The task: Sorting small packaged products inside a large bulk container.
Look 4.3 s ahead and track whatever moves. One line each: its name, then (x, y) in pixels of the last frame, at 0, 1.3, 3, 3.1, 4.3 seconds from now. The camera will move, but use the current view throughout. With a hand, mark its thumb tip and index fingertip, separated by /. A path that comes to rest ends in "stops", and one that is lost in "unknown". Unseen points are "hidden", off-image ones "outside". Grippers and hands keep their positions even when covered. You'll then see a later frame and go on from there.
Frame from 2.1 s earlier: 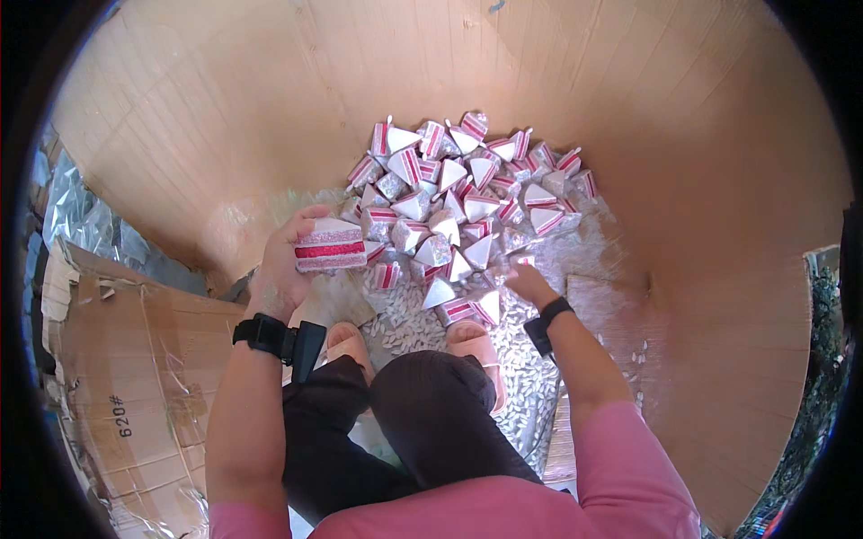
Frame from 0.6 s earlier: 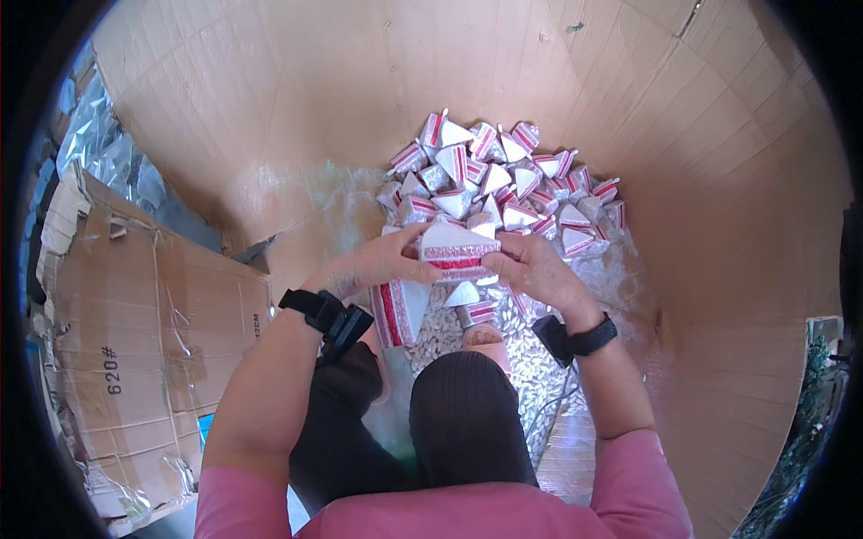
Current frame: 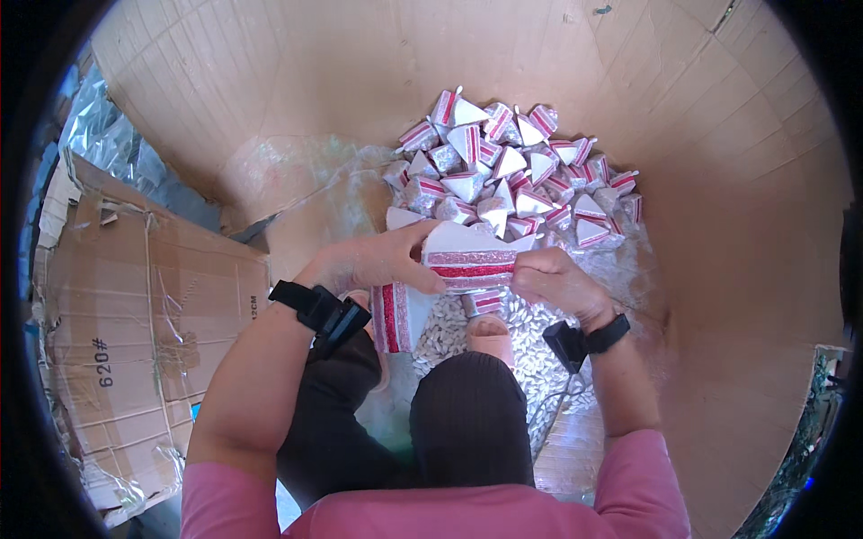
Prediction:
red-striped cake slice ornament: (401, 317) (365, 252) hidden hidden hidden
red-striped cake slice ornament: (468, 257) (371, 145) hidden hidden hidden
red-striped cake slice ornament: hidden (543, 280) (462, 228) (465, 228) (426, 304)
left hand: (450, 292)/(455, 235) (376, 196)/(349, 147) (452, 188)/(445, 190) (456, 190)/(448, 193) (461, 267)/(453, 208)
right hand: (514, 277)/(514, 292) (503, 304)/(509, 296) (494, 230)/(499, 266) (497, 233)/(501, 268) (523, 299)/(520, 308)

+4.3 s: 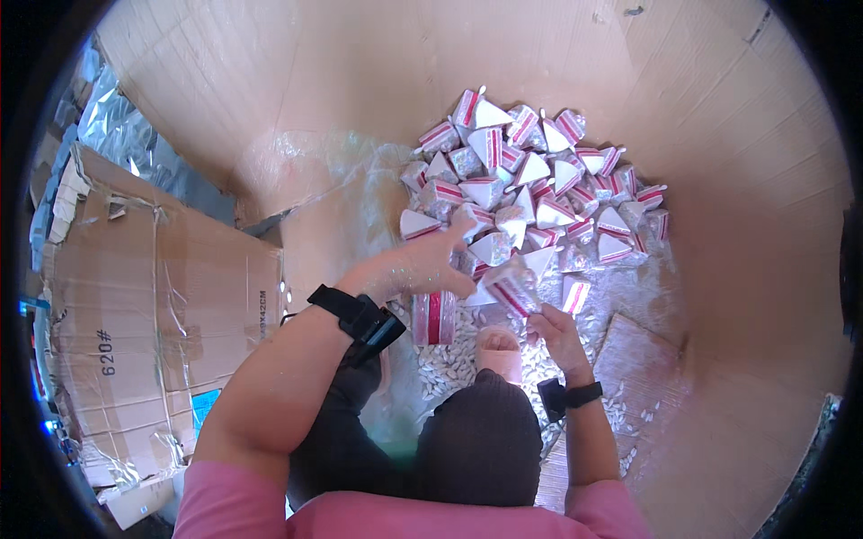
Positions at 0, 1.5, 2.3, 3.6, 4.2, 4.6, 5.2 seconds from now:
red-striped cake slice ornament: (433, 318) (401, 308) (86, 233) hidden hidden hidden hidden
red-striped cake slice ornament: (512, 287) (449, 243) hidden hidden hidden hidden hidden
red-striped cake slice ornament: (574, 294) (585, 299) hidden (431, 219) (377, 260) (380, 293) (361, 300)
red-striped cake slice ornament: hidden hidden hidden (412, 263) (438, 250) (418, 202) (412, 225)
left hand: (473, 283)/(470, 218) (446, 274)/(416, 229) (57, 175)/(46, 186) (427, 188)/(431, 197) (386, 211)/(390, 196) (417, 247)/(424, 204) (388, 273)/(413, 217)
right hand: (537, 317)/(534, 327) (572, 316)/(576, 319) (531, 331)/(539, 302) (487, 266)/(488, 277) (463, 249)/(465, 250) (471, 218)/(468, 225) (462, 281)/(465, 279)

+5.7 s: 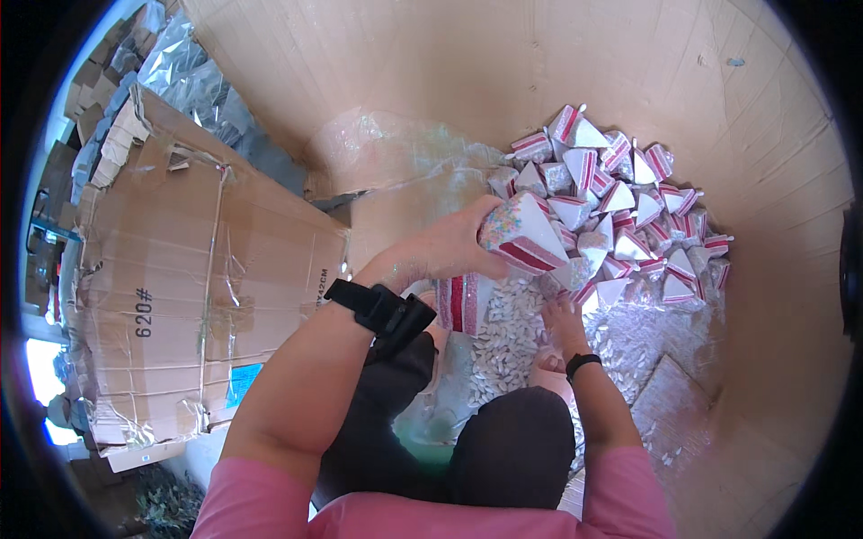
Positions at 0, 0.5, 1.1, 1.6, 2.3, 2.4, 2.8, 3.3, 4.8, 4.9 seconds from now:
red-striped cake slice ornament: (462, 303) (435, 255) hidden hidden hidden hidden hidden hidden hidden hidden
red-striped cake slice ornament: (523, 233) (463, 146) hidden hidden hidden hidden hidden hidden hidden hidden
red-striped cake slice ornament: hidden (579, 316) (609, 334) (563, 264) (536, 238) (545, 248) (522, 240) (500, 282) hidden hidden
red-striped cake slice ornament: hidden hidden hidden hidden hidden (617, 291) (617, 291) (610, 286) (554, 309) (555, 296)
left hand: (501, 273)/(504, 212) (459, 203)/(425, 132) (102, 153)/(68, 122) (547, 206)/(562, 226) (533, 211)/(533, 207) (530, 206)/(532, 202) (504, 193)/(507, 204) (516, 240)/(503, 204) (493, 318)/(531, 288) (492, 310)/(526, 270)
right hand: (549, 320)/(545, 307) (602, 319)/(593, 300) (629, 327)/(618, 314) (590, 272)/(595, 236) (562, 267)/(557, 295) (573, 270)/(563, 296) (606, 305)/(606, 303) (596, 291)/(603, 305) (537, 357)/(540, 354) (560, 348)/(562, 322)

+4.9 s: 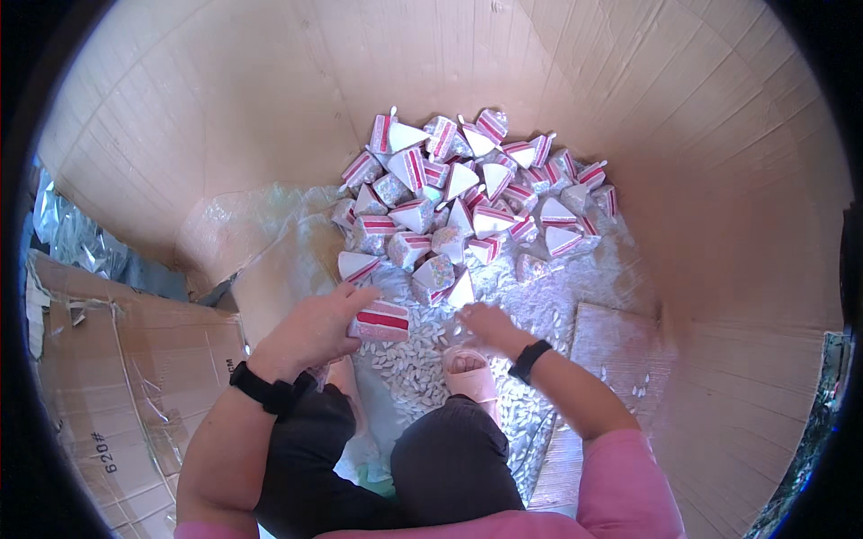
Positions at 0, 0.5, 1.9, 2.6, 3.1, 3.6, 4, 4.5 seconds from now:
red-striped cake slice ornament: (531, 268) (531, 268) (521, 353) (375, 282) (371, 339) (374, 373) (358, 382) (359, 387)
red-striped cake slice ornament: (461, 288) (461, 288) (461, 288) (461, 288) (456, 301) (418, 314) (411, 325) (394, 325)
right hand: (467, 344)/(459, 319) (550, 287)/(551, 275) (517, 360)/(516, 370) (421, 317)/(434, 316) (460, 275)/(470, 272) (453, 307)/(454, 312) (446, 315)/(449, 316) (432, 323)/(443, 341)

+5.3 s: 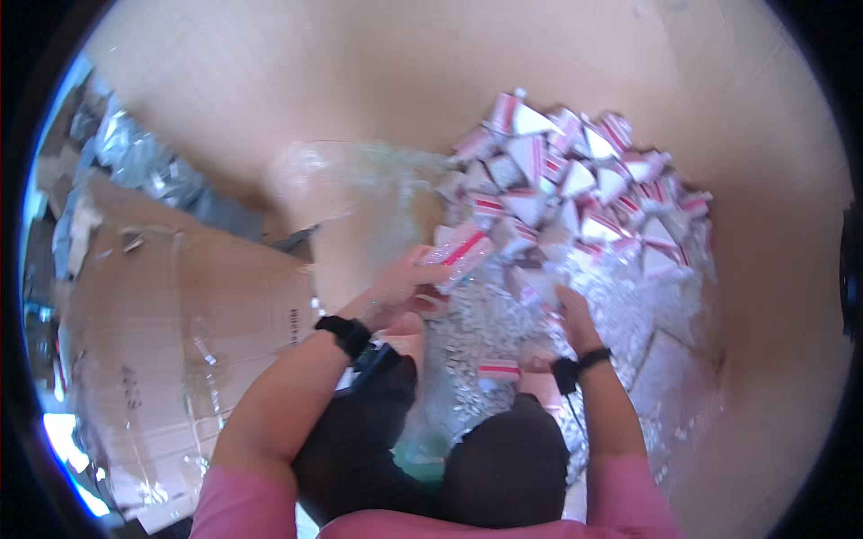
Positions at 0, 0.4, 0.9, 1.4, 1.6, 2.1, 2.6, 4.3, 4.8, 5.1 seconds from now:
red-striped cake slice ornament: (456, 253) (66, 206) hidden hidden hidden hidden hidden hidden hidden hidden
red-striped cake slice ornament: (533, 286) (532, 281) (530, 271) (334, 238) (341, 218) (334, 261) (340, 266) hidden hidden hidden
red-striped cake slice ornament: hidden hidden hidden hidden (535, 284) (535, 284) (535, 284) (535, 284) (535, 286) (468, 292)
left hand: (450, 267)/(447, 259) (88, 216)/(70, 219) (360, 289)/(332, 215) (335, 200)/(384, 184) (320, 188)/(362, 181) (341, 183)/(372, 180) (328, 192)/(353, 197) (67, 274)/(51, 249) (458, 306)/(459, 295) (449, 284)/(449, 287)
right hand: (561, 291)/(553, 292) (590, 337)/(579, 340) (564, 254)/(554, 221) (496, 203)/(498, 204) (457, 238)/(459, 248) (408, 312)/(431, 296) (519, 361)/(517, 353) (556, 314)/(554, 318) (541, 284)/(537, 301) (468, 294)/(476, 294)

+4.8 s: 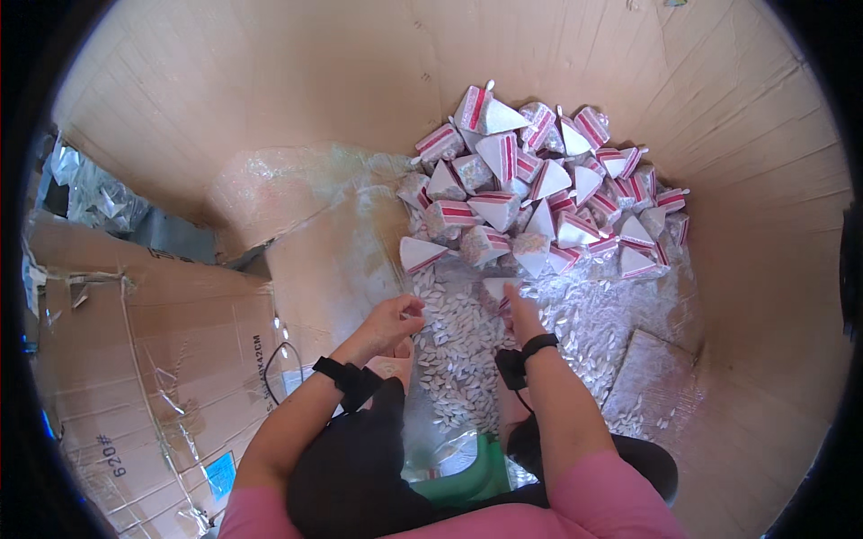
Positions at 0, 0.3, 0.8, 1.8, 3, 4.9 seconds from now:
red-striped cake slice ornament: (499, 291) (428, 306) (387, 317) (375, 319) (369, 349) hidden
red-striped cake slice ornament: (419, 253) (419, 253) (419, 253) (428, 252) (377, 302) hidden
left hand: (419, 322)/(419, 309) (408, 299)/(407, 299) (378, 289)/(386, 297) (361, 291)/(375, 299) (374, 299)/(383, 299) unknown
right hand: (504, 287)/(501, 302) (428, 306)/(436, 303) (415, 320)/(426, 317) (451, 275)/(460, 257) (408, 321)/(420, 319) (449, 326)/(441, 327)

